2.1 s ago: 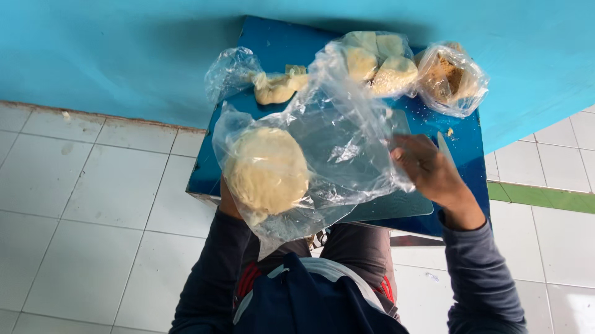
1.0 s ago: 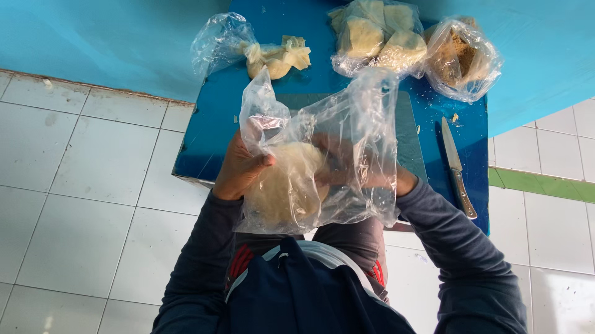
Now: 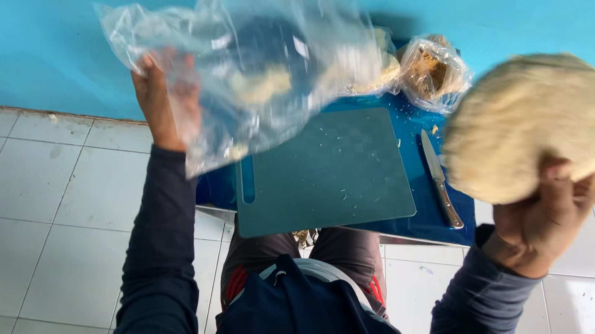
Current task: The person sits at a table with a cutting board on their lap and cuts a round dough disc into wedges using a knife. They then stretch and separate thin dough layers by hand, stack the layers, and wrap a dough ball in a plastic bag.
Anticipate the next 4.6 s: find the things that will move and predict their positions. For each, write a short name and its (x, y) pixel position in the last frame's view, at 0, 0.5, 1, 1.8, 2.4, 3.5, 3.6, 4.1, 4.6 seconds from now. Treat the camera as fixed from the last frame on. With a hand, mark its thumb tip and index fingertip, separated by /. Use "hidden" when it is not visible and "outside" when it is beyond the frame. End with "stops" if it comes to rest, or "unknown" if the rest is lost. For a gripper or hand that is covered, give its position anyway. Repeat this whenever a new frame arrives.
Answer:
large clear plastic bag: (246, 74) (271, 29) (271, 20) (261, 42) (257, 55) stops
stack of round dough wrappers: (525, 128) (461, 184) (426, 171) (383, 131) (307, 182) (289, 163) (293, 163) (286, 167) (280, 160)
left hand: (150, 59)/(151, 48) outside (258, 40)/(269, 51) (239, 44)/(272, 37) (270, 251)/(267, 221) (245, 165)/(272, 146) (254, 168)/(277, 149) (248, 162)/(261, 152) (261, 186)/(262, 167)
right hand: (550, 165)/(560, 132) (489, 199)/(494, 173) (450, 184)/(453, 159) (386, 150)/(407, 128) (312, 216)/(301, 195) (332, 187)/(339, 165) (323, 179)/(335, 158) (300, 146)/(300, 122) (282, 183)/(284, 163)

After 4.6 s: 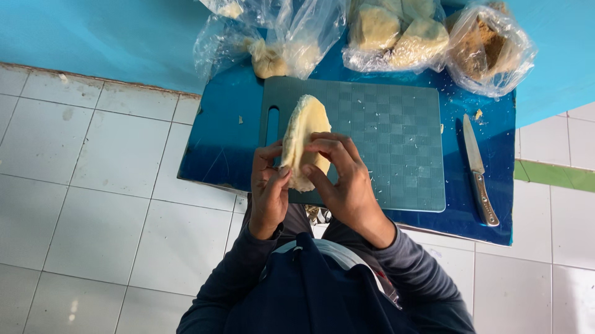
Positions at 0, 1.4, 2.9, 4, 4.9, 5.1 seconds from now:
stack of round dough wrappers: (306, 142) (314, 166) (307, 162) (293, 159) (288, 147) (293, 147)
thin round dough wrapper: hidden hidden (325, 164) (366, 167) (387, 126) (388, 126)
left hand: (283, 169)/(284, 148) (317, 207)/(296, 182) (292, 172)/(277, 157) (261, 156)/(259, 142) (251, 151)/(257, 133) (259, 156)/(264, 134)
right hand: (307, 169)/(311, 146) (333, 204)/(329, 195) (336, 162)/(337, 164) (411, 150)/(405, 152) (369, 159)/(370, 151) (354, 162)/(359, 147)

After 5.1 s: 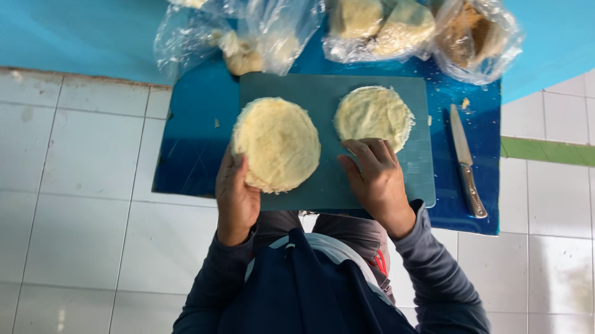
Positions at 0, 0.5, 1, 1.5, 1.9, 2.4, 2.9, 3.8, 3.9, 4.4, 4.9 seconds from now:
stack of round dough wrappers: (275, 146) (291, 148) (297, 156) (300, 158) (308, 163) (303, 171) (291, 175) (290, 182) (288, 183) (293, 182) (287, 187)
thin round dough wrapper: hidden hidden hidden hidden (320, 183) (317, 188) (313, 185) (312, 185) (309, 187) (306, 194) (305, 194)
left hand: (240, 157)/(243, 132) (271, 183)/(265, 146) (287, 198)/(272, 156) (300, 192)/(286, 162) (302, 195)/(293, 170) (299, 205)/(285, 176) (280, 194)/(271, 166) (280, 208)/(259, 169) (290, 210)/(258, 167) (293, 192)/(274, 168) (287, 192)/(269, 179)
right hand: (341, 159)/(345, 144) (285, 191)/(291, 178) (305, 183)/(313, 171) (318, 187)/(317, 170) (322, 177)/(332, 170) (307, 184)/(317, 166) (326, 171)/(326, 167) (303, 178)/(313, 169) (297, 182)/(307, 173) (298, 188)/(304, 180) (324, 182)/(322, 174)

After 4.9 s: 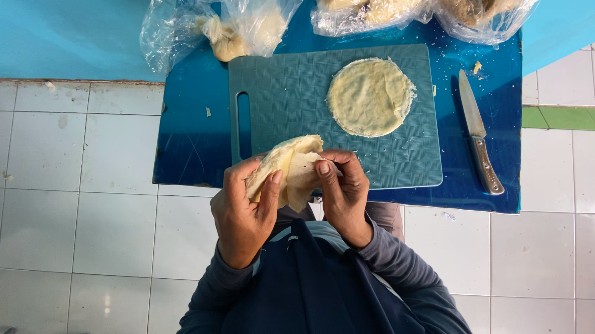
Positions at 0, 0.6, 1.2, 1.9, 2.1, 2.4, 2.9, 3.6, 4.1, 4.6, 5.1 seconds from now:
stack of round dough wrappers: (277, 169) (273, 160) (275, 160) (264, 160) (262, 159) (251, 154) (249, 143) (250, 146) (258, 139) (274, 147) (275, 152)
thin round dough wrapper: (302, 176) (310, 168) (308, 160) (306, 161) (312, 162) (310, 169) (407, 157) (372, 92) stops
left hand: (278, 174)/(258, 161) (257, 171)/(234, 161) (261, 177)/(237, 173) (238, 178)/(217, 176) (233, 181)/(215, 177) (211, 178)/(201, 174) (208, 156)/(206, 150) (210, 158)/(204, 151) (216, 158)/(216, 143) (257, 178)/(249, 165) (253, 183)/(240, 166)
right hand: (321, 163)/(319, 154) (317, 156)/(325, 154) (309, 147)/(322, 143) (312, 155)/(319, 151) (325, 159)/(330, 156) (336, 167)/(338, 162) (448, 125)/(441, 127) (356, 124)/(350, 106) (323, 142)/(328, 118) (272, 172)/(277, 157) (289, 169)/(287, 168)

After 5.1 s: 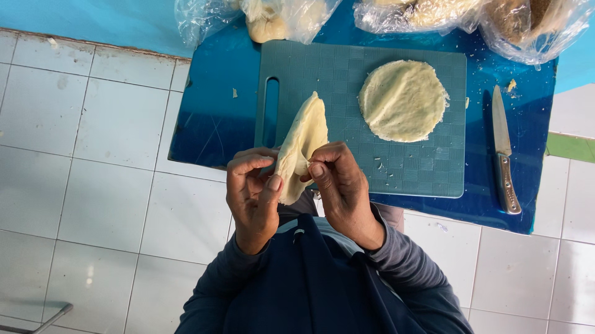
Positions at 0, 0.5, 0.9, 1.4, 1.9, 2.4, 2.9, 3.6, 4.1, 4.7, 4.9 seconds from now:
stack of round dough wrappers: (302, 148) (304, 154) (295, 158) (297, 163) (286, 168) (298, 135) (281, 146) (278, 163) (280, 162) (274, 148) (276, 146)
thin round dough wrapper: hidden hidden hidden hidden (301, 172) (315, 140) (309, 151) (313, 173) (321, 176) (359, 174) (434, 179)
left hand: (277, 177)/(265, 158) (283, 181)/(274, 167) (292, 183)/(268, 165) (292, 187)/(271, 179) (266, 182)/(250, 180) (297, 185)/(260, 149) (266, 164)/(250, 143) (267, 177)/(242, 152) (249, 171)/(234, 143) (230, 148)/(222, 125) (238, 147)/(228, 123)
right hand: (314, 167)/(311, 165) (299, 177)/(307, 175) (298, 191)/(305, 189) (294, 192)/(309, 174) (309, 177)/(320, 163) (309, 157)/(320, 152) (318, 166)/(330, 162) (331, 156)/(337, 158) (334, 166)/(335, 161) (402, 169)/(395, 160) (475, 163)/(464, 150)

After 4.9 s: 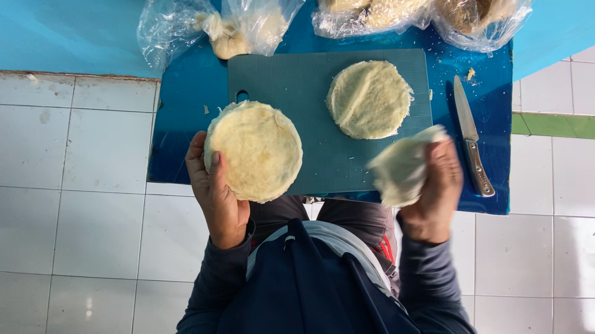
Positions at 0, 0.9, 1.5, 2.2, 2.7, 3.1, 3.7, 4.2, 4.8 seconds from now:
stack of round dough wrappers: (253, 152) (259, 150) (262, 147) (277, 144) (289, 143) (290, 150) (292, 152) (285, 158) (282, 155)
thin round dough wrapper: (405, 167) (370, 93) (366, 96) stops
left hand: (214, 157)/(204, 135) (224, 159)/(208, 134) (225, 157)/(221, 130) (263, 181)/(256, 143) (285, 191)/(272, 152) (284, 190)/(271, 157) (299, 198)/(278, 165) (293, 209)/(261, 168) (290, 195)/(258, 164)
right hand: (442, 147)/(432, 136) (350, 130)/(351, 118) (398, 119)/(396, 108) (282, 184)/(288, 170) (293, 194)/(302, 183) (308, 194)/(310, 188) (300, 203)/(311, 182) (305, 195)/(300, 189) (287, 198)/(296, 174)

